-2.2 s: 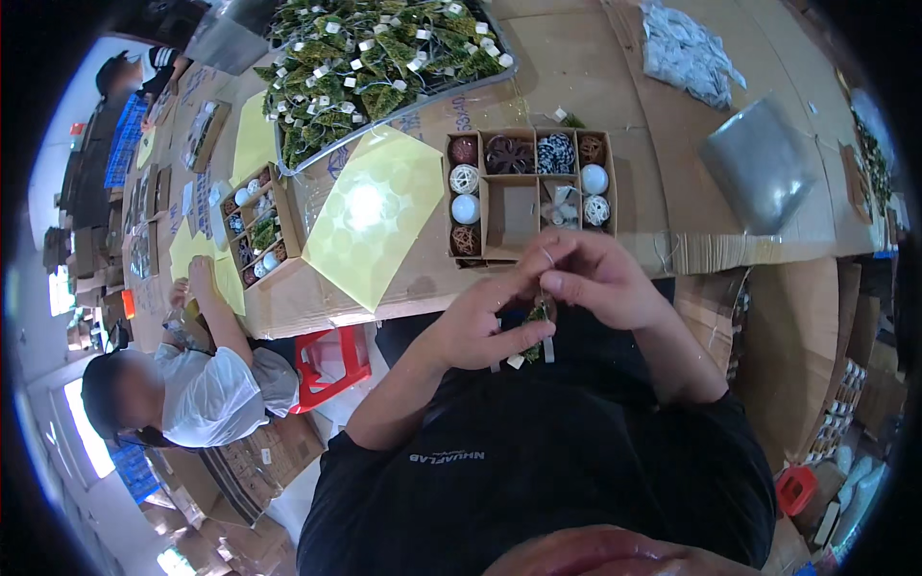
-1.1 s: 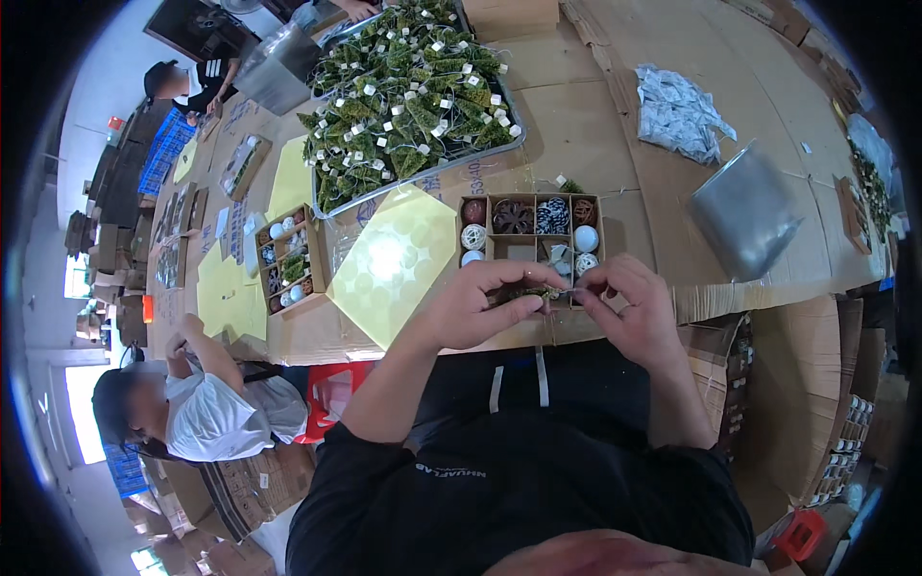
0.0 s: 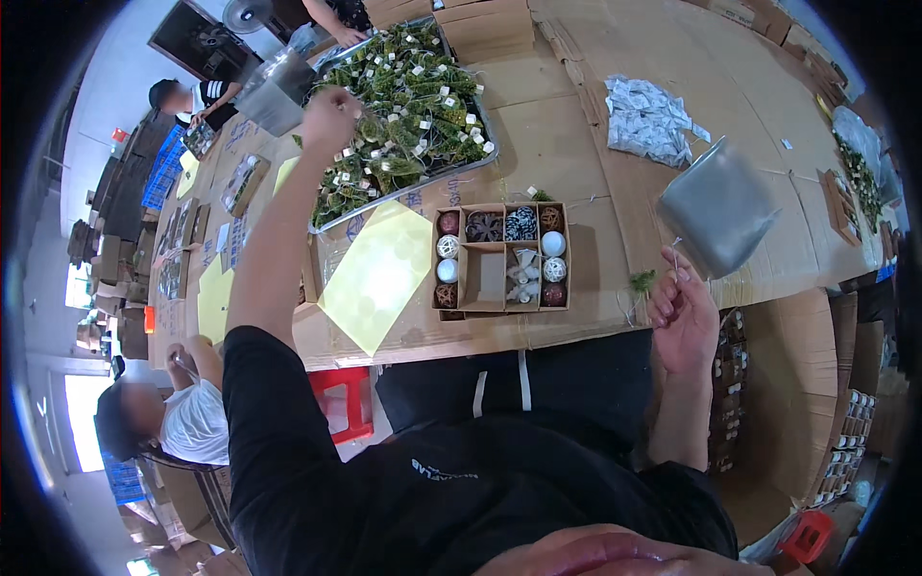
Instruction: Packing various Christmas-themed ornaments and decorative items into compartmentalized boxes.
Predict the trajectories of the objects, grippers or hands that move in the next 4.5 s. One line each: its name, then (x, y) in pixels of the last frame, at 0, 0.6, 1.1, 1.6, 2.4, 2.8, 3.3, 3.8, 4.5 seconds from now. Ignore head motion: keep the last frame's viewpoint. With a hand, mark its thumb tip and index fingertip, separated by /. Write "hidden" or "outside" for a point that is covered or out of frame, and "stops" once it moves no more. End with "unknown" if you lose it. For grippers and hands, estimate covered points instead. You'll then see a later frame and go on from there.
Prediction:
small green tree ornament: (643, 284) (600, 273) (507, 300) (475, 306) (476, 278) (484, 275) (492, 273) (498, 284) (498, 284)
small green tree ornament: hidden (418, 163) (491, 291) (464, 304) (474, 277) (479, 275) (484, 272) (492, 283) (492, 283)
clear plastic box lid: hidden hidden hidden hidden hidden hidden hidden (710, 208) (648, 210)
left hand: (348, 102)/(344, 104) (422, 129)/(425, 122) (514, 303)/(505, 263) (489, 308)/(500, 286) (495, 268)/(483, 239) (500, 277)/(464, 227) (486, 326)/(456, 268) (504, 322)/(503, 284) (431, 300)/(384, 239)
right hand: (684, 268)/(663, 248) (626, 267)/(609, 249) (520, 295)/(519, 287) (454, 245)/(451, 246) (513, 297)/(516, 273) (501, 268)/(499, 262) (487, 242)/(486, 238) (682, 191)/(699, 184) (705, 225)/(697, 236)

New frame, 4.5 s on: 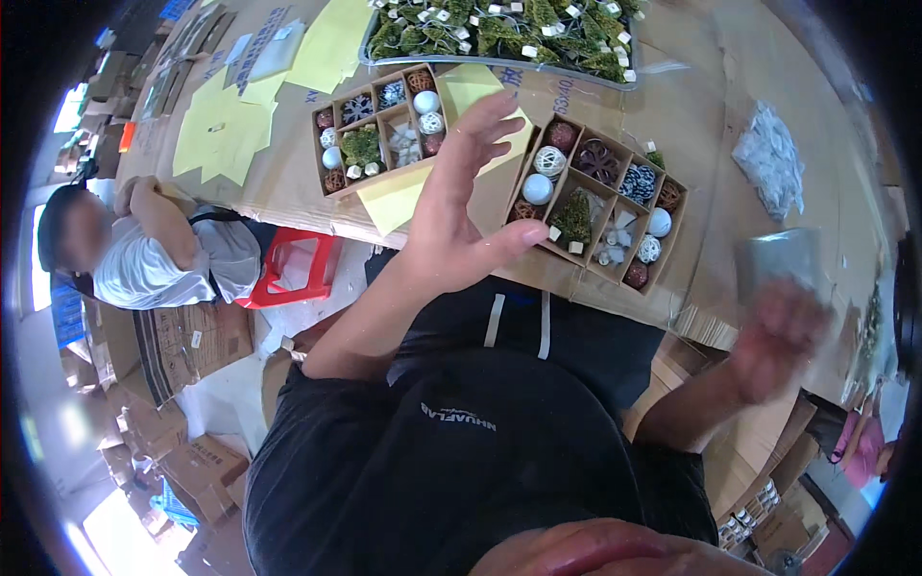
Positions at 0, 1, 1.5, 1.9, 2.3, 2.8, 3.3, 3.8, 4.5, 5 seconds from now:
compartmented cardboard ornament box: (380, 130) (395, 136) (383, 139) (383, 138) (370, 146) (265, 88) (278, 87) stops
clear plastic box lid: (779, 271) (391, 122) (382, 136) (381, 137) (367, 145) (262, 86) (275, 84) stops
yellow sticker sheet: (432, 156) (432, 156) (432, 156) (432, 156) (432, 156) (395, 152) (419, 139) (406, 139) stops
left hand: (541, 226)/(505, 113) (345, 120)/(325, 129) (342, 129)/(320, 132) (343, 133)/(317, 129) (324, 136)/(326, 157) (246, 123)/(274, 117) (394, 166)/(390, 157) (464, 198)/(465, 186) (480, 209)/(474, 193) (477, 204)/(473, 187)
right hand: (812, 325)/(803, 328) (439, 127)/(469, 97) (451, 137)/(473, 119) (442, 140)/(451, 125) (437, 136)/(446, 134) (385, 251)/(386, 233) (573, 284)/(558, 271) (654, 244)/(649, 233) outside outside

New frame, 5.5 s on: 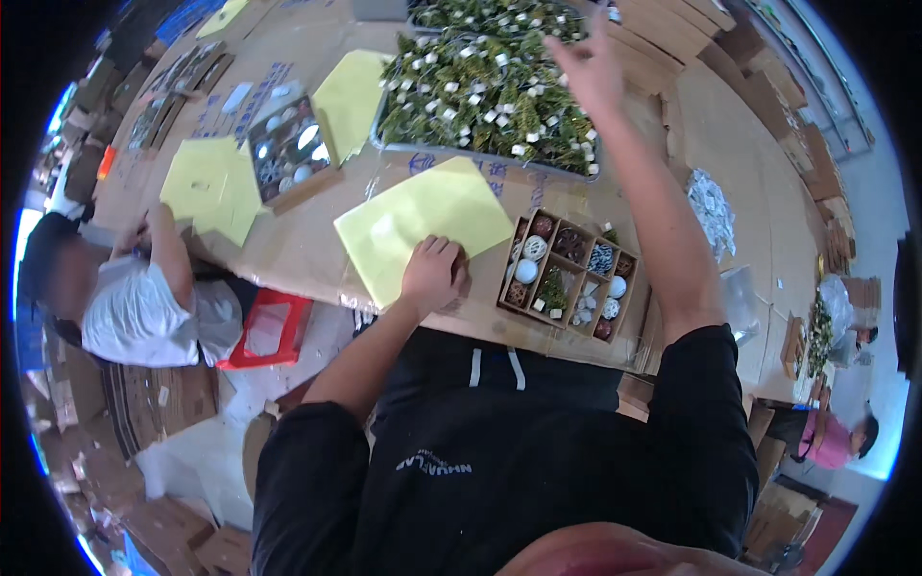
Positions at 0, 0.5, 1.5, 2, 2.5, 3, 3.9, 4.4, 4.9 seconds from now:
small green tree ornament: hidden hidden (584, 281) (611, 273) (543, 273) hidden hidden hidden hidden
left hand: (460, 268)/(457, 257) (529, 53)/(482, 24) (493, 210)/(506, 171) (609, 292)/(623, 277) (576, 285)/(578, 255) (569, 324)/(624, 300) (518, 347)/(556, 290) (525, 338)/(565, 290) (529, 333)/(569, 289)
right hand: (545, 42)/(595, 16) (537, 98)/(542, 97) (615, 251)/(605, 246) (662, 252)/(658, 246) (562, 352)/(567, 325) (578, 334)/(567, 342) (671, 252)/(668, 250) (706, 216)/(709, 215) (700, 250)/(709, 244)

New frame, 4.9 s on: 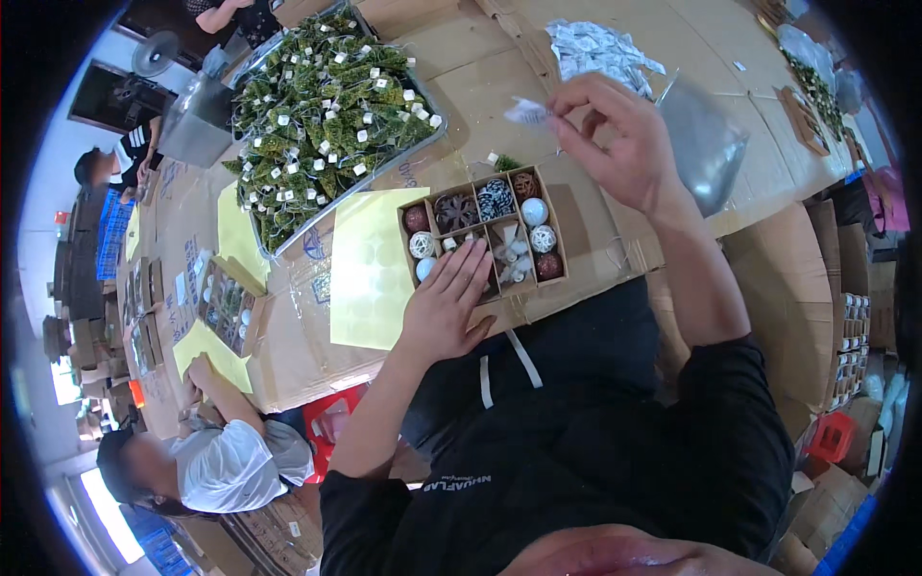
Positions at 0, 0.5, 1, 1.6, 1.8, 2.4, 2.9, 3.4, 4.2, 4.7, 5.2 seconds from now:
compartmented cardboard ornament box: (483, 235) (483, 235) (483, 235) (483, 235) (483, 235) (483, 235) (483, 235) (483, 235) (479, 242) (481, 241) (383, 252)
small green tree ornament: hidden hidden hidden hidden hidden hidden (470, 260) (470, 260) (466, 262) (475, 261) (375, 274)
clear plastic box lid: hidden hidden (665, 161) (665, 161) (665, 161) (688, 146) (688, 163) (480, 235) (478, 241) (479, 241) (378, 248)
small white sachet: (529, 112) (504, 187) (485, 247) (487, 276) hidden hidden hidden hidden hidden hidden hidden
left hand: (490, 318)/(490, 253) (486, 325)/(491, 258) (483, 304)/(480, 250) (486, 302)/(481, 252) (484, 303)/(480, 252) (482, 304)/(480, 255) (485, 316)/(444, 240) (418, 274)/(379, 243) (417, 261)/(406, 263) (418, 252)/(424, 264) (332, 312)/(335, 286)
right hand: (565, 107)/(569, 92) outside (488, 259)/(503, 253) (500, 266)/(494, 255) (507, 252)/(498, 241) (675, 172)/(678, 171) (782, 215)/(771, 200) (556, 190)/(551, 176) (540, 211)/(545, 208) (556, 198)/(550, 202) (578, 192)/(566, 203)

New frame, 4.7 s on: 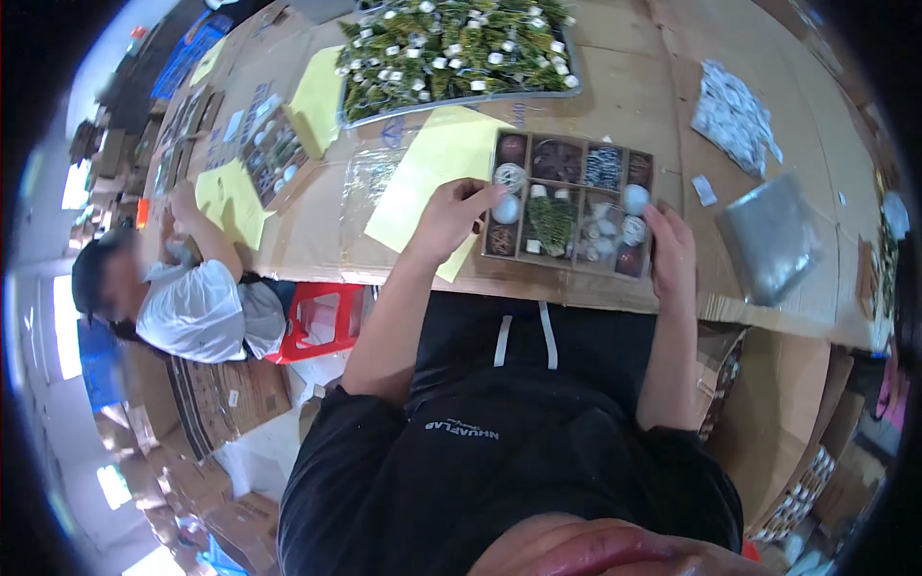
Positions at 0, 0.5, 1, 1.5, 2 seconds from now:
compartmented cardboard ornament box: (568, 204) (478, 163) (262, 146) (264, 182) (269, 181)
small green tree ornament: (550, 220) (452, 182) hidden hidden hidden
clear plastic box lid: (568, 203) (476, 158) (260, 144) (261, 181) (265, 180)
left hand: (500, 185)/(496, 199) (390, 198)/(404, 176) (270, 163)/(291, 164) (330, 199)/(312, 195) (292, 209)/(259, 205)
right hand: (649, 206)/(639, 206) (671, 211)/(655, 215) (662, 226)/(656, 232) (679, 217)/(673, 218) (641, 194)/(640, 195)

